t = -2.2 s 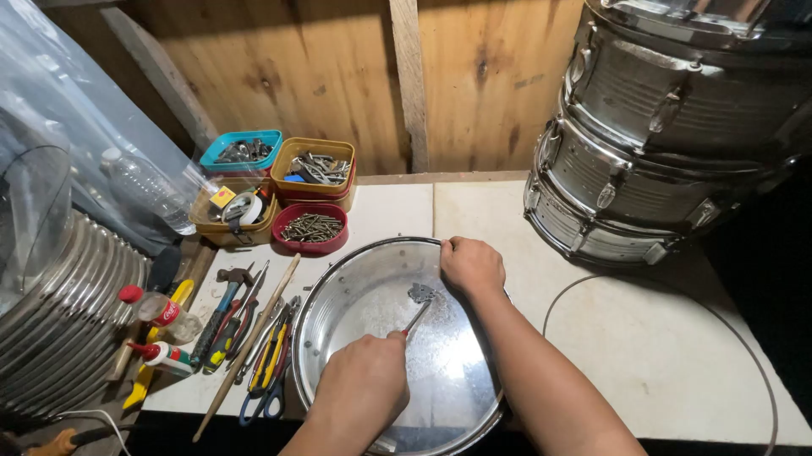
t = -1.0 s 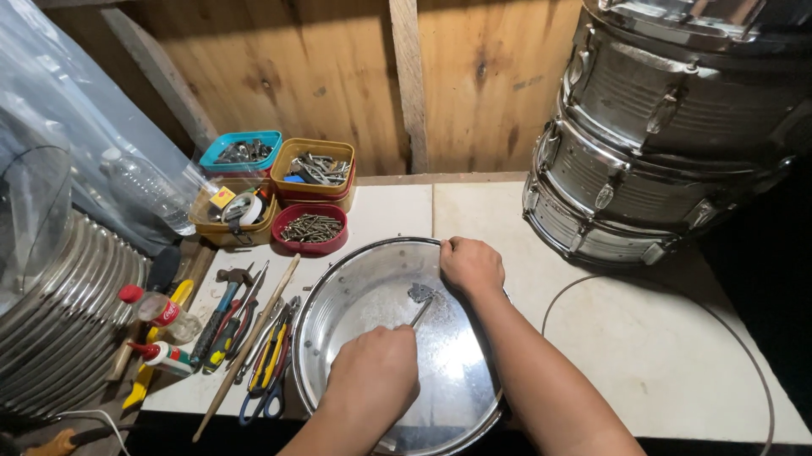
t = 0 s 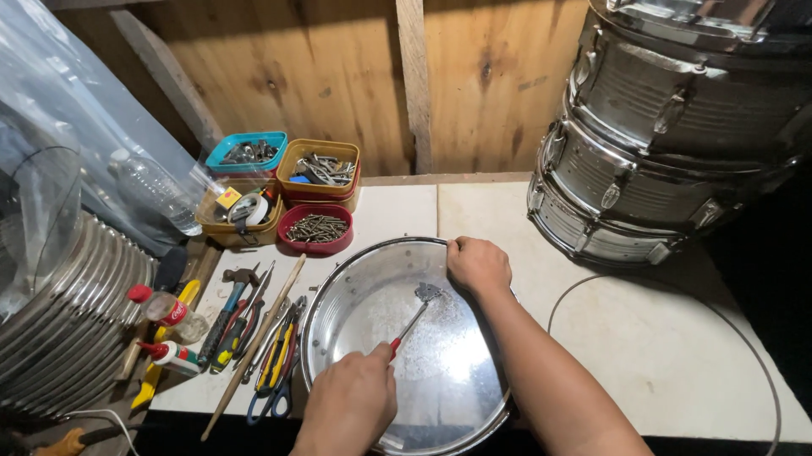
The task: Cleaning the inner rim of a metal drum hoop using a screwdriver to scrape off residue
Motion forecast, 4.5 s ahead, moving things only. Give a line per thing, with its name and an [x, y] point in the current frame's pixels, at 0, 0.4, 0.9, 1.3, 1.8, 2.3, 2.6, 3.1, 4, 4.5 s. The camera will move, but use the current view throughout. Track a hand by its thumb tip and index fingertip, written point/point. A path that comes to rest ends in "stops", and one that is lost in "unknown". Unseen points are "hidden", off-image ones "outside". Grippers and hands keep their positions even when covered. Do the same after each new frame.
red-handled screwdriver: [401, 337] [396, 328] [394, 334] [403, 324] [394, 328] [393, 328] [394, 325] [387, 327] [389, 314] [391, 307]
left hand: [386, 367]/[384, 359] [380, 345]/[377, 351] [378, 361]/[372, 360] [377, 350]/[388, 347] [382, 354]/[372, 354] [378, 351]/[371, 356] [378, 348]/[376, 346] [374, 354]/[368, 348] [367, 328]/[368, 329] [386, 313]/[369, 322]

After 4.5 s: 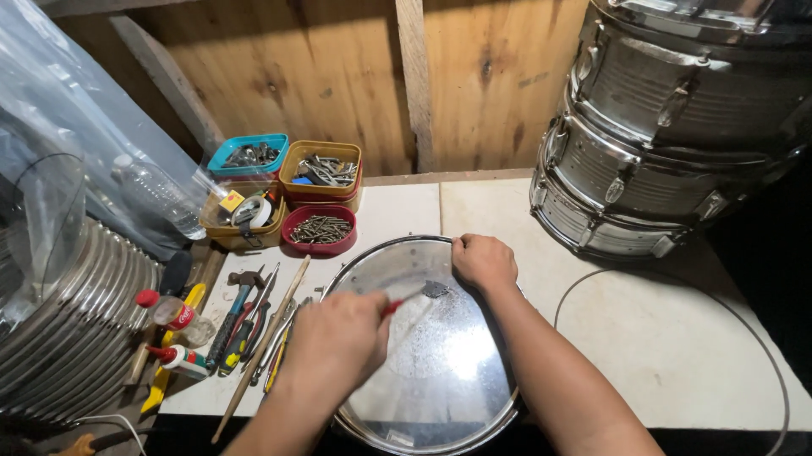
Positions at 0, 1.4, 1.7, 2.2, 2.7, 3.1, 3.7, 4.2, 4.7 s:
red-handled screwdriver: [397, 304] [413, 320] [418, 315] [401, 317] [415, 316] [414, 316] [405, 316] stops
left hand: [393, 310]/[376, 319] [391, 344]/[403, 332] [390, 348]/[401, 342] [392, 337]/[379, 339] [387, 351]/[398, 344] [386, 349]/[399, 336] [386, 336]/[387, 336] [383, 335]/[391, 333] [377, 329]/[386, 330]

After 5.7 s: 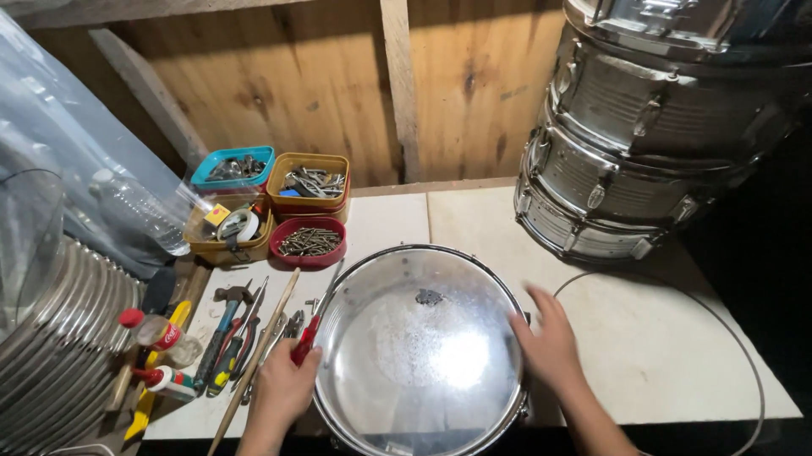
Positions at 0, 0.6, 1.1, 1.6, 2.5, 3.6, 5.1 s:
red-handled screwdriver: [315, 320] [323, 382] outside [365, 368] [349, 319] [364, 351] [366, 351]
metal snare drum with clear head: [419, 350] [419, 355] [444, 359] stops
left hand: [317, 349]/[308, 351] [329, 418]/[315, 410] outside/[356, 427] [353, 401]/[358, 375] [333, 336]/[332, 335] [349, 377]/[343, 375] [354, 380]/[346, 377]
right hand: [514, 313]/[525, 284] [501, 308]/[517, 303] [458, 247]/[474, 247] [441, 247]/[446, 250] stops

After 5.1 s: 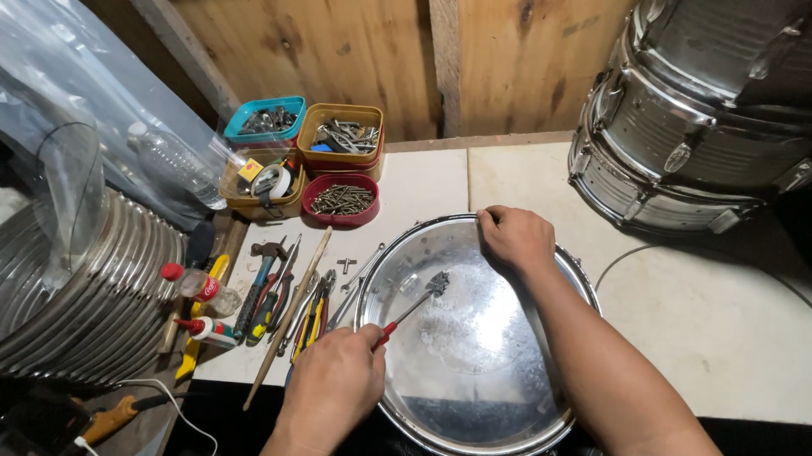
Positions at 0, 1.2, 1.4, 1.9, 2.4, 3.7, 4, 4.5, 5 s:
left hand: [381, 352]/[373, 347] [380, 350]/[375, 345] [377, 338]/[368, 330] [381, 354]/[379, 347] [390, 353]/[387, 342] [382, 360]/[393, 346] [381, 358]/[393, 343] [382, 341]/[369, 334] [380, 347]/[379, 345]

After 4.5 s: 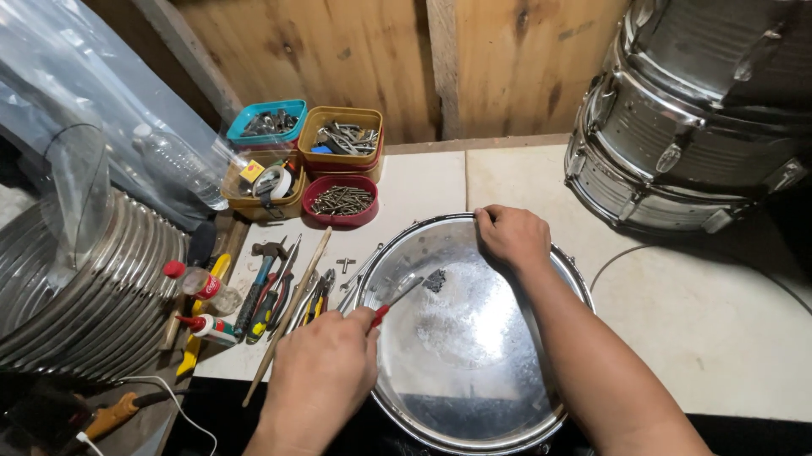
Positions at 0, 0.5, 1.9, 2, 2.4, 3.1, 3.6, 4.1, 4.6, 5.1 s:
red-handled screwdriver: [387, 307] [395, 318] [407, 322] [408, 321] [408, 318] [397, 320] [412, 320] [397, 313] [378, 319] [388, 317]
left hand: [377, 334]/[365, 328] [376, 341]/[375, 339] [384, 352]/[390, 345] [383, 354]/[391, 343] [379, 352]/[392, 338] [380, 338]/[372, 337] [388, 353]/[396, 339] [380, 327]/[379, 321] [365, 338]/[359, 333] [377, 337]/[371, 336]

